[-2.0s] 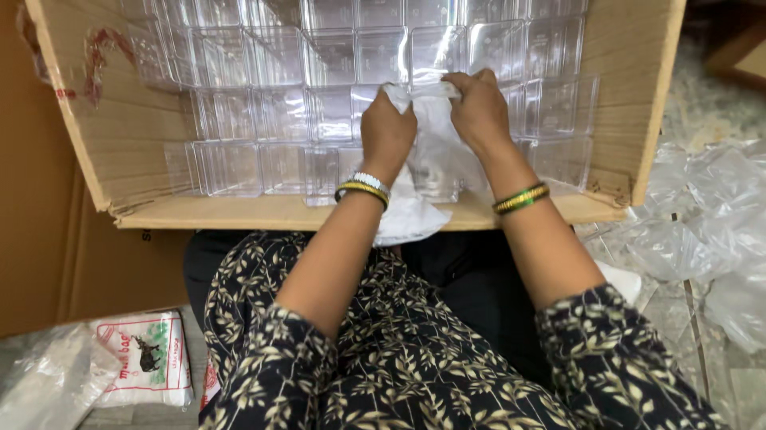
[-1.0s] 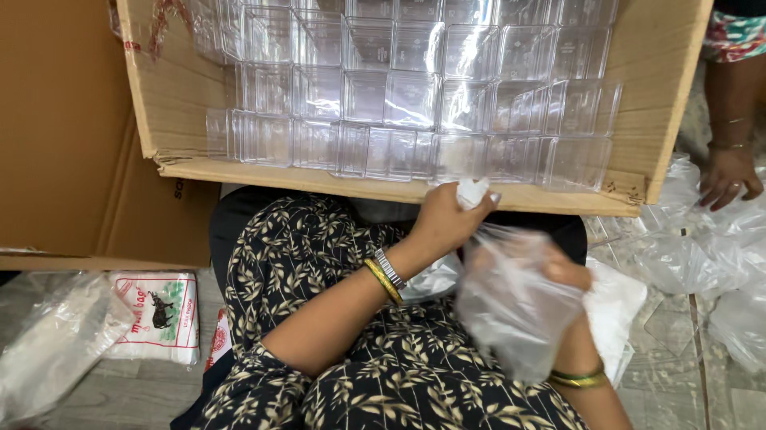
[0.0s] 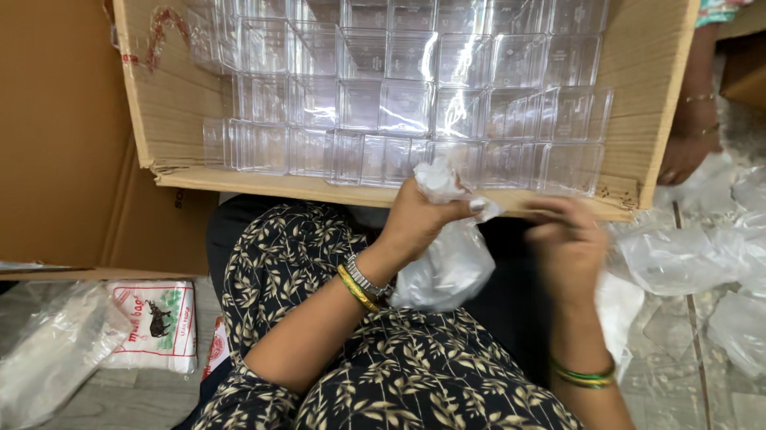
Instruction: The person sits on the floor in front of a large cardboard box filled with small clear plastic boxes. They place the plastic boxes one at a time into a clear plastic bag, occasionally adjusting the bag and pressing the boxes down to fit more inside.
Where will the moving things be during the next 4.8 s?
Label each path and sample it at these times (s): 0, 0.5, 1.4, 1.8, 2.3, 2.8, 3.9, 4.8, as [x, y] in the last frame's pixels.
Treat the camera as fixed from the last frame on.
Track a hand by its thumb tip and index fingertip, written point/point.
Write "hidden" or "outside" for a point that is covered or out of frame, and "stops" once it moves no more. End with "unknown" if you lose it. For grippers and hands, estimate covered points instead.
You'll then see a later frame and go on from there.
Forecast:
bunch of thin plastic bags: [443, 251] [416, 264] [407, 220] [416, 222] [423, 268] [438, 292] [401, 270] [394, 250]
clear plastic bag: hidden [451, 244] [496, 177] [458, 173] [504, 222] [546, 308] [656, 258] [656, 258]
small clear plastic box: hidden hidden hidden [458, 169] [497, 200] [557, 315] [661, 265] [661, 265]
clear plastic bag: hidden hidden hidden hidden hidden hidden [422, 230] [414, 206]
left hand: [474, 205]/[465, 192] [449, 211]/[438, 206] [440, 149]/[430, 161] [430, 150]/[418, 155] [456, 172]/[462, 181] [503, 234]/[493, 233] [416, 193]/[411, 177] [399, 185]/[389, 172]
right hand: [547, 221]/[548, 218] [477, 213]/[487, 202] [506, 141]/[517, 134] [485, 164]/[475, 151] [514, 196]/[509, 159] [550, 286]/[552, 280] [451, 206]/[451, 199] [465, 181]/[459, 184]

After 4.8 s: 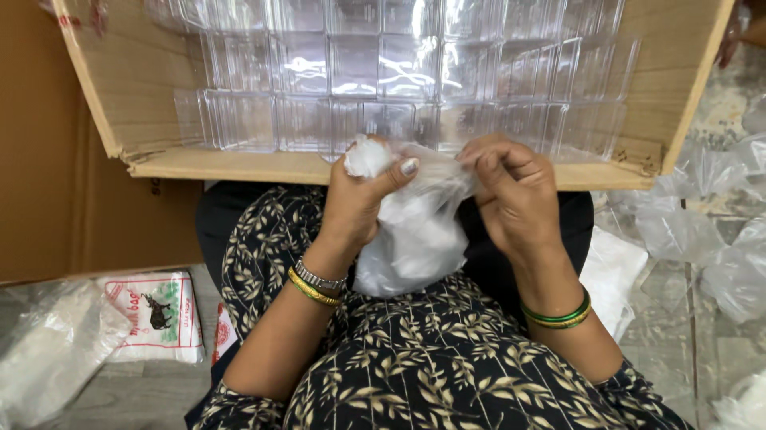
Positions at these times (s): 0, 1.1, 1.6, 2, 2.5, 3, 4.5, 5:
bunch of thin plastic bags: [405, 233] [385, 157] [393, 214] [415, 238] [414, 215] [387, 236] [328, 202] [376, 236]
clear plastic bag: [437, 197] [415, 53] [507, 178] [636, 222] [665, 218] [637, 225] hidden hidden
small clear plastic box: hidden [412, 33] [511, 182] [636, 226] [668, 224] [639, 227] hidden hidden
clear plastic bag: hidden hidden hidden hidden hidden [402, 210] [337, 106] [413, 148]
small clear plastic box: hidden hidden hidden hidden hidden hidden [354, 130] [415, 158]
left hand: [408, 162]/[394, 147] [376, 33]/[365, 31] [450, 125]/[443, 135] [470, 166]/[458, 164] [426, 159]/[434, 127] [398, 177]/[392, 159] [334, 115]/[334, 115] [374, 119]/[385, 108]
right hand: [482, 156]/[475, 159] [453, 44]/[448, 15] [534, 151]/[499, 138] [667, 210]/[672, 209] [684, 226]/[716, 232] [404, 193]/[425, 183] [382, 116]/[370, 102] [440, 123]/[418, 99]

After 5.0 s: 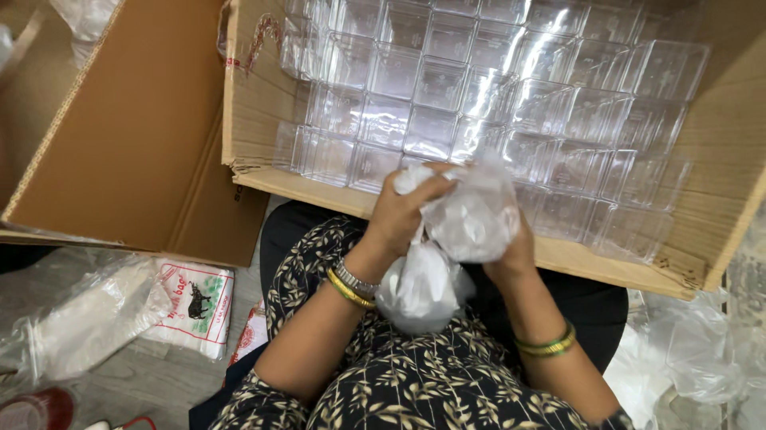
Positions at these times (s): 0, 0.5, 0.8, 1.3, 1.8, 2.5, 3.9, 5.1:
bunch of thin plastic bags: [419, 281] [443, 297] [442, 313] [484, 276] [469, 263] [431, 296] [404, 251] [477, 270]
clear plastic bag: [473, 213] [525, 279] [566, 331] [757, 332] [714, 319] [714, 319] [714, 319] hidden
small clear plastic box: [473, 221] [538, 285] [576, 339] [750, 329] [712, 325] [712, 325] [712, 325] hidden
clear plastic bag: hidden hidden hidden hidden hidden [455, 263] [444, 208] [702, 328]
small clear plastic box: hidden hidden hidden hidden hidden [453, 189] [444, 189] [700, 335]
left hand: [443, 180]/[453, 173] [500, 214]/[500, 222] [522, 244]/[510, 252] [504, 211]/[514, 202] [478, 194]/[478, 185] [454, 229]/[448, 224] [427, 164]/[412, 170] [501, 215]/[498, 198]
right hand: [497, 195]/[481, 171] [546, 265]/[526, 231] [549, 322]/[525, 290] [747, 361]/[764, 366] unknown

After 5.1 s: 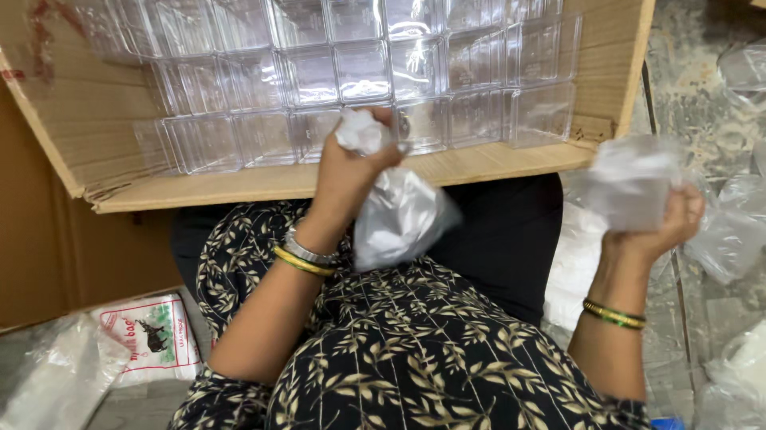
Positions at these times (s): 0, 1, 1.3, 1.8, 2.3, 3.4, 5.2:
bunch of thin plastic bags: [397, 209] [398, 153] [404, 154] [385, 163] [390, 120] [423, 176] [386, 251]
clear plastic bag: [632, 183] [647, 199] [647, 199] [647, 199] [647, 199] [647, 199] hidden
small clear plastic box: [631, 191] [649, 202] [649, 202] [649, 202] [649, 202] [649, 202] hidden
clear plastic bag: hidden [401, 99] [412, 74] [384, 87] [397, 27] [423, 113] hidden
small clear plastic box: hidden hidden hidden hidden [402, 9] [449, 116] hidden
left hand: [401, 144]/[394, 127] [383, 38]/[400, 33] [389, 67]/[381, 52] [356, 56]/[360, 62] [372, 25]/[362, 22] [409, 91]/[424, 86] [398, 174]/[396, 169]
right hand: [657, 182]/[663, 178] [418, 90]/[425, 74] [441, 68]/[436, 64] [410, 54]/[409, 72] outside [501, 110]/[479, 86] unknown

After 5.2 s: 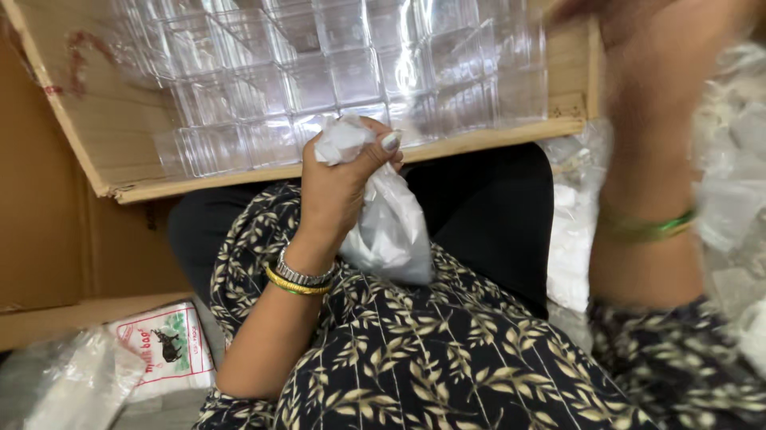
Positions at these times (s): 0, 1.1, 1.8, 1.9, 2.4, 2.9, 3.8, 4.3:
bunch of thin plastic bags: [385, 215] [334, 178] [350, 161] [352, 156] [348, 148] [341, 127] [348, 127] [358, 152]
clear plastic bag: hidden [358, 131] [360, 70] [364, 73] [361, 47] [344, 60] [347, 49] [385, 84]
small clear plastic box: hidden hidden hidden hidden hidden hidden [341, 25] [388, 71]
left hand: [391, 141]/[389, 139] [336, 110]/[332, 109] [344, 60]/[352, 70] [344, 56]/[352, 61] [308, 39]/[318, 46] [318, 39]/[324, 51] [318, 42]/[318, 47] [350, 48]/[362, 54]

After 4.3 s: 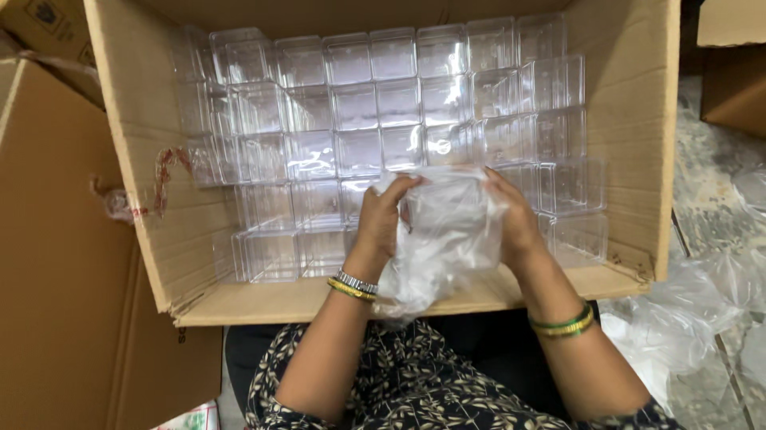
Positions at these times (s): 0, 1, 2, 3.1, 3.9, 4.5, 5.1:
bunch of thin plastic bags: [409, 275] [454, 331] [393, 343] [356, 230] [390, 249] [415, 319] [433, 378]
clear plastic bag: [449, 227] [680, 299] [681, 328] [681, 328] [681, 328] [681, 328] hidden
small clear plastic box: [452, 213] [674, 298] [683, 332] [683, 332] [683, 332] [683, 332] hidden
clear plastic bag: hidden hidden [417, 289] [380, 189] [400, 185] [488, 354] [679, 294]
small clear plastic box: hidden hidden hidden hidden [400, 158] [488, 380] [681, 296]
left hand: [415, 180]/[422, 179] [452, 257]/[456, 222] [395, 266]/[390, 258] [334, 150]/[337, 157] [373, 173]/[369, 153] [478, 257]/[474, 270] [478, 315]/[484, 303]
right hand: [484, 186]/[458, 165] [699, 298]/[742, 304] [442, 264]/[444, 245] [389, 122]/[396, 107] [431, 142]/[429, 112] [522, 327]/[476, 300] [703, 285]/[705, 298]

